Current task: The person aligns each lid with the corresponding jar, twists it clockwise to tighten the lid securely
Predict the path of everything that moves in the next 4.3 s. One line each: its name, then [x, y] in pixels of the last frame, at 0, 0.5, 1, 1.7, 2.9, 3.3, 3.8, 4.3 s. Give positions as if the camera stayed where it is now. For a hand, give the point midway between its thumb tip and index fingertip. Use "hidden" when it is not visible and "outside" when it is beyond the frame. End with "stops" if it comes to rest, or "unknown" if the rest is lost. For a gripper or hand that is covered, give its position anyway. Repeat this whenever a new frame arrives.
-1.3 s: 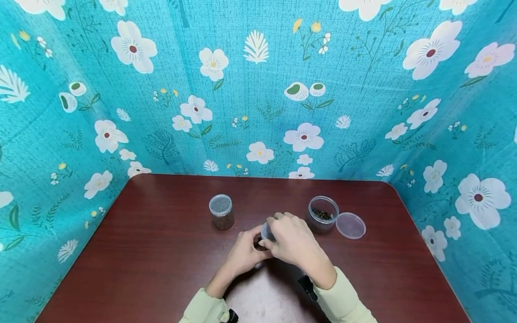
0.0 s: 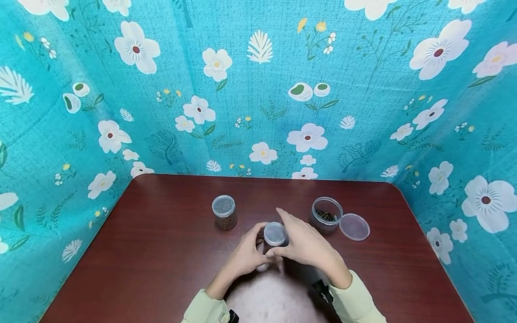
narrow clear jar with brown contents: [273, 247] [274, 247] [275, 246] [276, 245] [274, 218] stops
small translucent lid: [275, 233] [275, 233] [275, 233] [276, 232] [274, 206] [276, 204] stops
left hand: [281, 241] [276, 241] [276, 242] [276, 244] [274, 215] [276, 212] stops
right hand: [277, 230] [283, 239] [281, 246] [281, 245] [279, 220] [281, 217] stops

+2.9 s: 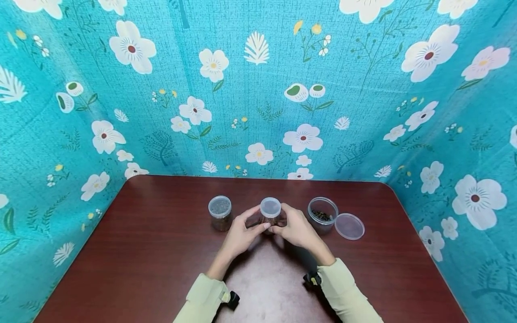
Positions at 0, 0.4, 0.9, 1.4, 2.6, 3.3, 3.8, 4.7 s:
left hand: [271, 215] [273, 212] [273, 211] [274, 212] [271, 216] [284, 217] [300, 219] [323, 226]
right hand: [276, 220] [277, 218] [279, 216] [279, 216] [281, 215] [290, 225] [311, 214] [343, 208]

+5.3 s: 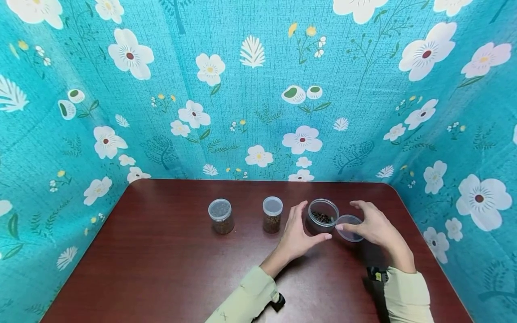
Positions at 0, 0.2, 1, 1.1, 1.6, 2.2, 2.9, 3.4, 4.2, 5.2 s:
wide clear jar with dark contents: [322, 217] [323, 217] [322, 216] [322, 216] [323, 216] [323, 216] [322, 218] [318, 225] [301, 246] [276, 255]
wide translucent lid: [350, 228] [350, 228] [350, 227] [350, 227] [349, 228] [349, 227] [349, 227] [345, 232] [326, 248] [313, 258]
left hand: [323, 217] [325, 215] [329, 214] [328, 214] [330, 215] [330, 215] [329, 217] [325, 225] [309, 246] [285, 256]
right hand: [349, 216] [350, 220] [351, 226] [351, 226] [351, 228] [351, 229] [350, 228] [345, 233] [325, 250] [313, 260]

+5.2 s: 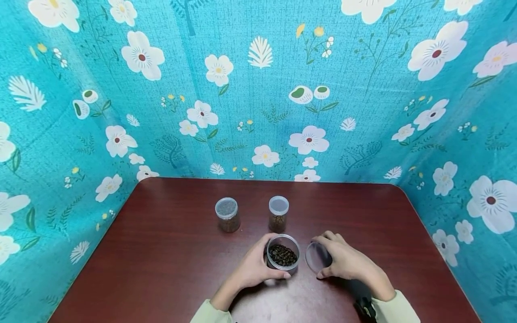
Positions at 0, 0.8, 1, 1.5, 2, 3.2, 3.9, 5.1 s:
wide translucent lid: [319, 257] [320, 258] [320, 257] [314, 257] [312, 257] [304, 252] [299, 250] [295, 247]
right hand: [318, 260] [323, 259] [325, 259] [319, 259] [319, 261] [304, 248] [300, 249] [291, 247]

